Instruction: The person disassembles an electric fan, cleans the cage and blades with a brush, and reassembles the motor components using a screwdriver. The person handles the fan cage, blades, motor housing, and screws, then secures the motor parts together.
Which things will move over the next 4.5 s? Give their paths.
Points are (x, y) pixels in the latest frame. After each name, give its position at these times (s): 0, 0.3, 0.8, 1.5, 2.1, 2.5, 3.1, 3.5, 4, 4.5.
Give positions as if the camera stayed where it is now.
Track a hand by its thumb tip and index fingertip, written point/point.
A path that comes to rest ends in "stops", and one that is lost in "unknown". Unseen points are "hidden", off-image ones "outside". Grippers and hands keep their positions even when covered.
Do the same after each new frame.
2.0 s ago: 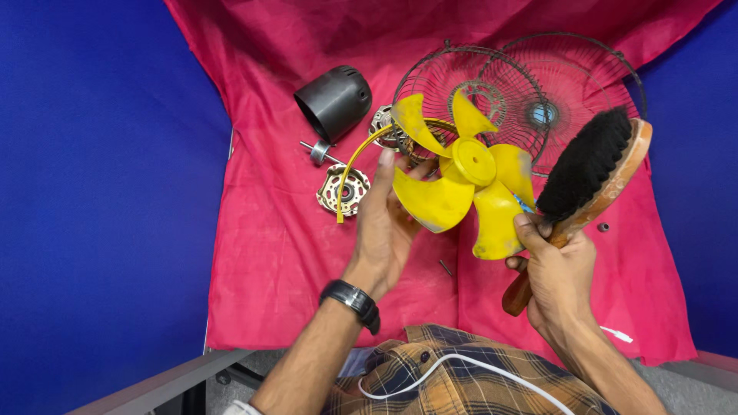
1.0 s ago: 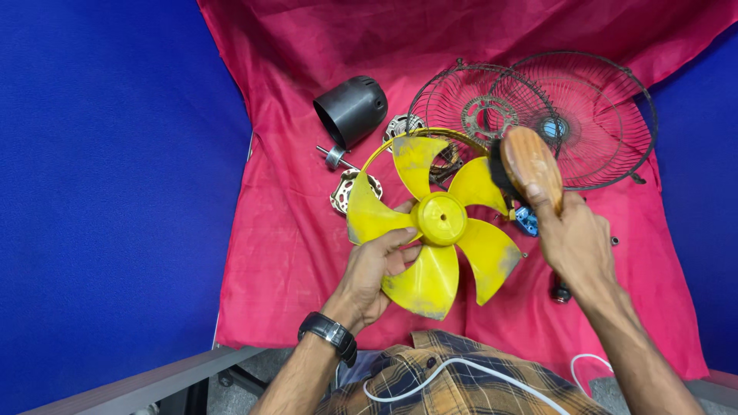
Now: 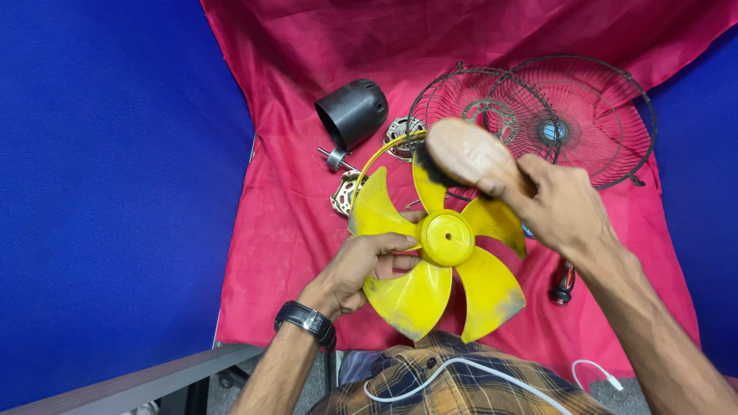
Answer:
yellow five-blade fan propeller: (446, 237) (436, 240) (450, 240) (454, 254) (470, 245) (480, 245) (434, 126) (438, 155) (430, 134) (405, 114)
wooden brush with black bristles: (484, 165) (498, 151) (507, 157) (456, 220) (458, 186) (501, 147) (464, 224) (492, 174) (498, 216) (488, 250)
left hand: (405, 236)/(420, 213) (401, 237)/(415, 222) (420, 236)/(431, 215) (430, 251)/(434, 228) (452, 250)/(457, 219) (462, 242)/(460, 217) (401, 141)/(398, 130) (420, 159)/(416, 145) (401, 153)/(398, 136) (374, 138)/(374, 125)
right hand: (490, 183)/(528, 185) (511, 173)/(526, 183) (515, 176)/(536, 206) (465, 237)/(492, 244) (465, 199)/(490, 226) (498, 156)/(530, 191) (466, 251)/(504, 253) (499, 204)/(528, 223) (497, 244)/(530, 253) (488, 274)/(522, 270)

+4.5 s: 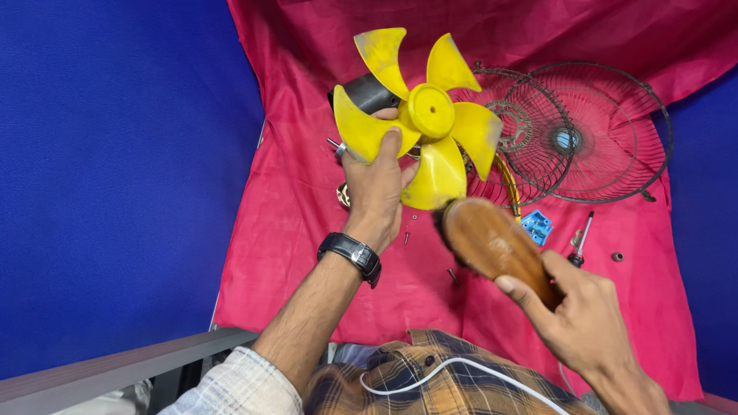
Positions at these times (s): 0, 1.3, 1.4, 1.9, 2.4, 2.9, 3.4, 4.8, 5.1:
yellow five-blade fan propeller: (430, 111) (447, 123) (463, 137) (439, 151) (439, 162) (450, 190) (460, 199) (478, 178) (466, 168)
wooden brush with black bristles: (502, 254) (545, 188) (524, 165) (532, 163) (564, 179) (587, 178) (568, 189) (593, 192) (539, 173)
left hand: (397, 133)/(398, 119) (404, 137)/(405, 121) (416, 151)/(419, 133) (395, 159)/(400, 143) (401, 166)/(406, 154) (407, 187)/(416, 174) (412, 189)/(424, 177) (421, 189)/(445, 171) (423, 185)/(438, 161)
right hand: (501, 278)/(534, 276) (541, 221)/(542, 255) (528, 196)/(531, 232) (525, 196)/(534, 229) (556, 198)/(553, 243) (584, 181)/(567, 227) (567, 191)/(564, 237) (549, 207)/(544, 211) (530, 207)/(537, 237)

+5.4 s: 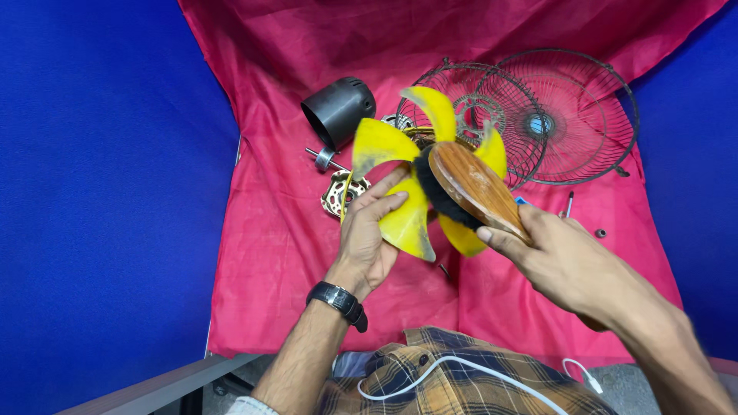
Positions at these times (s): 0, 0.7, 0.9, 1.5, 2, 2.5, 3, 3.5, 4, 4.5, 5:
yellow five-blade fan propeller: (424, 159) (439, 171) (441, 166) (438, 165) (438, 181) (449, 207) (402, 180) (461, 116) (527, 129) (550, 91) (552, 121)
wooden brush with black bristles: (482, 198) (503, 203) (547, 172) (522, 185) (555, 165) (518, 144) (520, 161) (472, 235) (471, 244) (471, 248) (482, 241)
left hand: (399, 192)/(409, 166) (398, 181)/(407, 146) (397, 180)/(403, 144) (395, 178)/(399, 141) (392, 188)/(402, 156) (400, 209)/(417, 184) (352, 197)/(366, 172) (411, 122)/(419, 105) (489, 133)/(489, 139) (541, 137)/(534, 138) (348, 220)/(355, 213)
right hand: (487, 239)/(505, 248) (495, 228)/(533, 241) (529, 205)/(571, 224) (510, 216)/(545, 224) (535, 192)/(553, 214) (508, 177)/(538, 195) (508, 186)/(537, 211) (467, 258)/(502, 261) (461, 266)/(493, 267) (463, 267)/(493, 269) (482, 271)/(513, 266)

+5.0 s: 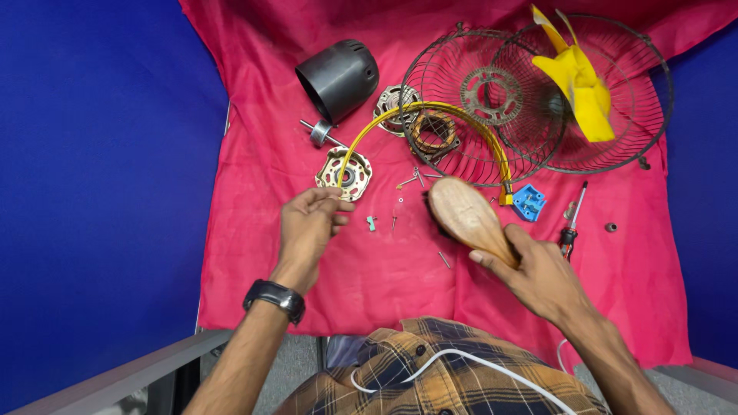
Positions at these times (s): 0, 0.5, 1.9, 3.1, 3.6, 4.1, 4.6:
wooden brush with black bristles: (479, 225) (478, 238) (509, 247) stops
curved yellow plastic strip: (427, 105) (415, 113) (423, 110) (433, 116) (443, 127) (362, 143) (450, 90)
wire fan grille with open metal center ring: (491, 96) (491, 96) (481, 105) (532, 100) stops
left hand: (336, 198)/(344, 191) (337, 213)/(339, 208) (348, 208)/(340, 209) (447, 233)/(434, 233) (351, 196)/(323, 172) (353, 202)/(318, 173) (360, 203)/(319, 167)
right hand: (476, 257)/(509, 251) (493, 265)/(527, 252) (441, 201)/(450, 183) (425, 199)/(430, 198) (468, 209)/(471, 193) (514, 221)/(497, 186) (564, 197)/(550, 175)

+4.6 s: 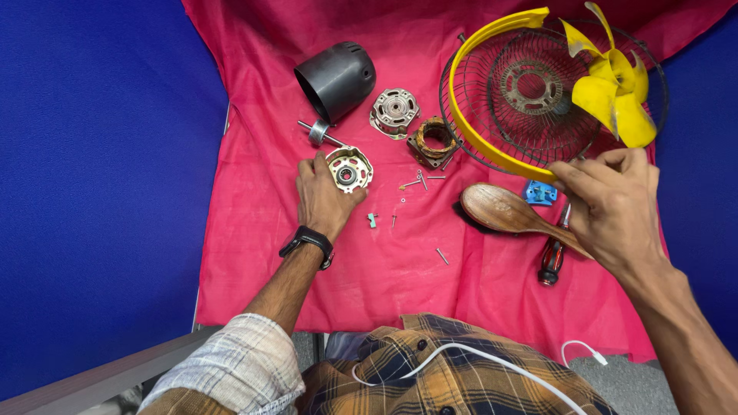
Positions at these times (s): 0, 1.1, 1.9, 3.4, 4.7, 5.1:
curved yellow plastic strip: (454, 81) (424, 109) stops
silver motor end cover with bearing: (347, 172) (380, 189) (377, 183) stops
metal rotor with shaft: (317, 133) (317, 133) (311, 131) (378, 174) stops
motor stator with copper windings: (435, 141) (435, 141) (435, 141) (435, 141) (423, 149) (422, 148)
left hand: (363, 195)/(323, 159) (394, 207)/(358, 173) (335, 153)/(338, 149) (370, 161)/(376, 155) (381, 174)/(374, 165) (378, 172)/(371, 163)
right hand: (566, 186)/(552, 164) (457, 217)/(458, 202) (457, 227)/(459, 210) (451, 219)/(454, 204) (426, 169)/(433, 150) (432, 160)/(432, 149)

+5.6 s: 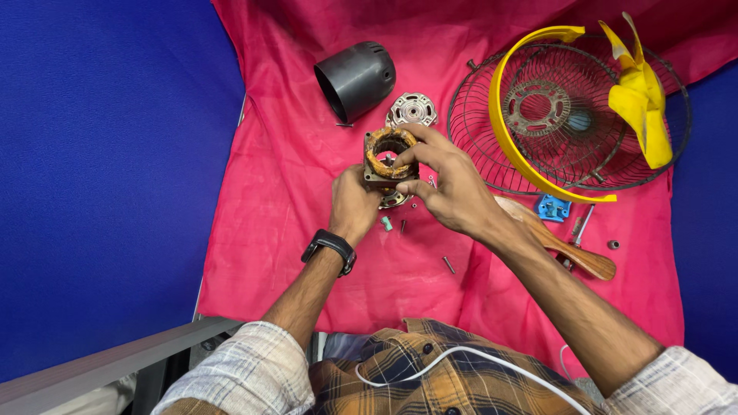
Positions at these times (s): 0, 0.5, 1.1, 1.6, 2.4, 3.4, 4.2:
metal rotor with shaft: (389, 161) (389, 170) (390, 178) stops
motor stator with copper windings: (390, 157) (390, 169) (389, 177) (392, 177) (389, 179) stops
left hand: (379, 184)/(381, 172) (367, 183)/(356, 150) (376, 207)/(365, 161) (387, 211)/(366, 160) (386, 182)/(379, 176) (386, 207)/(350, 171) (379, 214)/(370, 166)
right hand: (401, 189)/(397, 163) (402, 201)/(396, 179) (404, 208)/(396, 187) (403, 210)/(394, 184) (403, 174)/(393, 159) (396, 187)/(393, 155) (399, 214)/(394, 158)

